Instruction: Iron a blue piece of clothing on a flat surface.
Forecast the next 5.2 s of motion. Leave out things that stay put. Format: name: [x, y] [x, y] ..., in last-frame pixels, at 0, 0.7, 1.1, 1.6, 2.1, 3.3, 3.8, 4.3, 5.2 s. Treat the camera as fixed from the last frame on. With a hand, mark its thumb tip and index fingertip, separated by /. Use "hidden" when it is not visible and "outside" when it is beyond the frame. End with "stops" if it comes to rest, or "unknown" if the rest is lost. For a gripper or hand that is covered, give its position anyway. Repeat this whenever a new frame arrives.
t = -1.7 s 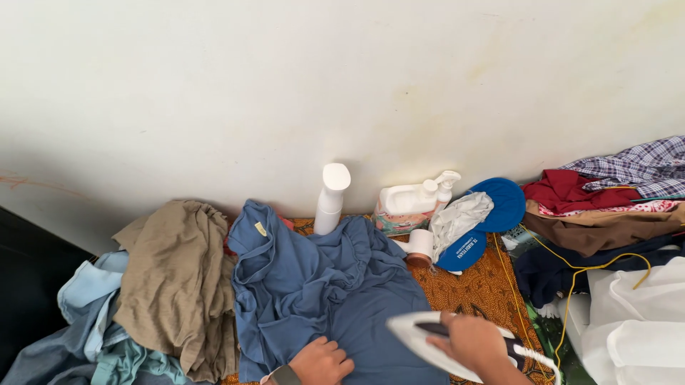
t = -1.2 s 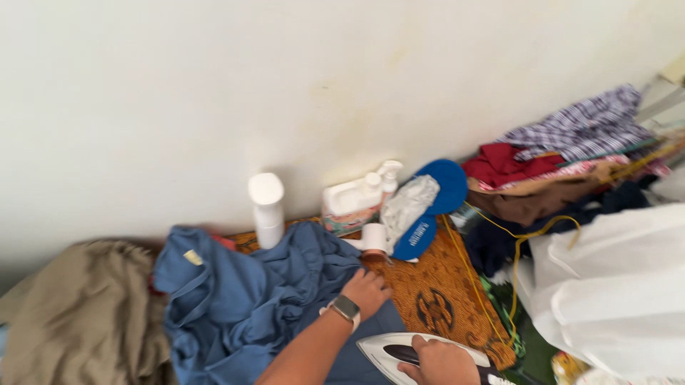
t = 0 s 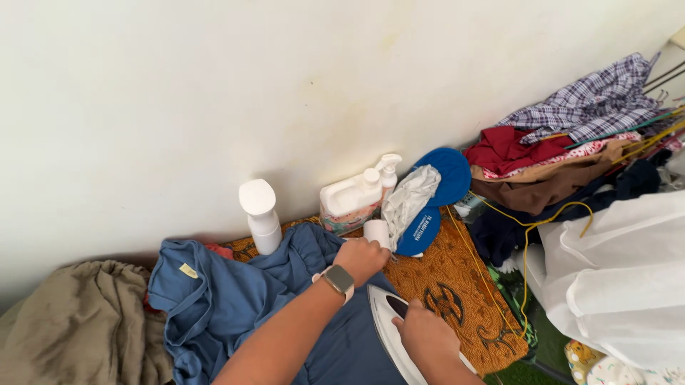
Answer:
white and purple iron: [409, 337] [398, 319] [380, 320] [379, 312] [380, 305] [450, 280] stops
blue blouse: [268, 310] [278, 311] [272, 312] [285, 314] [286, 325] [295, 333] [303, 337] [299, 363] [288, 336]
left hand: [373, 259]/[375, 255] [313, 311]/[321, 278] [298, 332]/[306, 276] [312, 346]/[313, 323] outside outside outside outside [291, 308]/[275, 282]
right hand: [394, 321]/[415, 317] [374, 312]/[393, 298] [358, 325]/[375, 305] [360, 339]/[367, 308] [363, 347]/[364, 312] outside/[379, 365] [419, 379]/[413, 372] outside [369, 334]/[378, 325]

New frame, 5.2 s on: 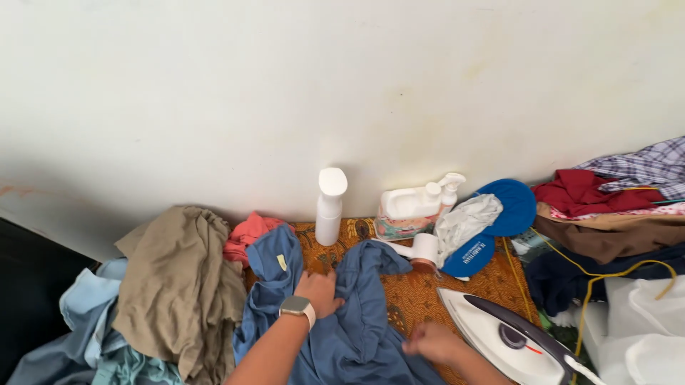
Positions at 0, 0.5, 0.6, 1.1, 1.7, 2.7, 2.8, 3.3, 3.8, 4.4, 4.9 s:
blue blouse: [332, 326] [318, 318] [326, 326] outside outside [384, 350] [363, 326] [350, 323] [353, 322] [348, 325] [341, 328]
left hand: [342, 300]/[332, 273] [367, 345]/[375, 333] outside/[408, 381] outside unknown
right hand: [407, 352]/[418, 348] [375, 300]/[371, 303] [360, 302]/[356, 304] [501, 323]/[471, 320] unknown

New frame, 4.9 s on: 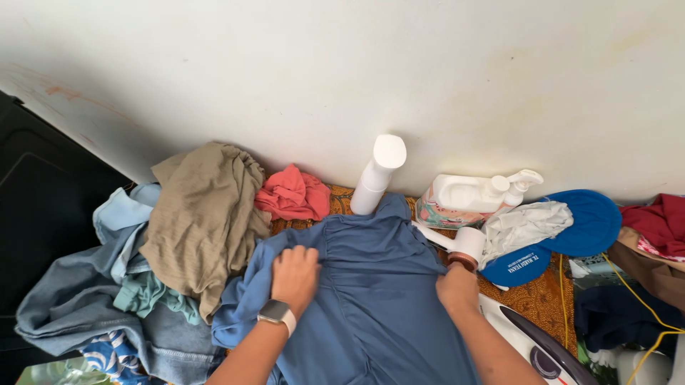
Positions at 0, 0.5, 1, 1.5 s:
blue blouse: [353, 299] [353, 311] [370, 333] [373, 330]
left hand: [321, 268]/[314, 261] [340, 379]/[338, 377] outside outside/[345, 382]
right hand: [442, 275]/[453, 268] [443, 287]/[451, 262] [467, 335]/[460, 314] [543, 347]/[556, 330]

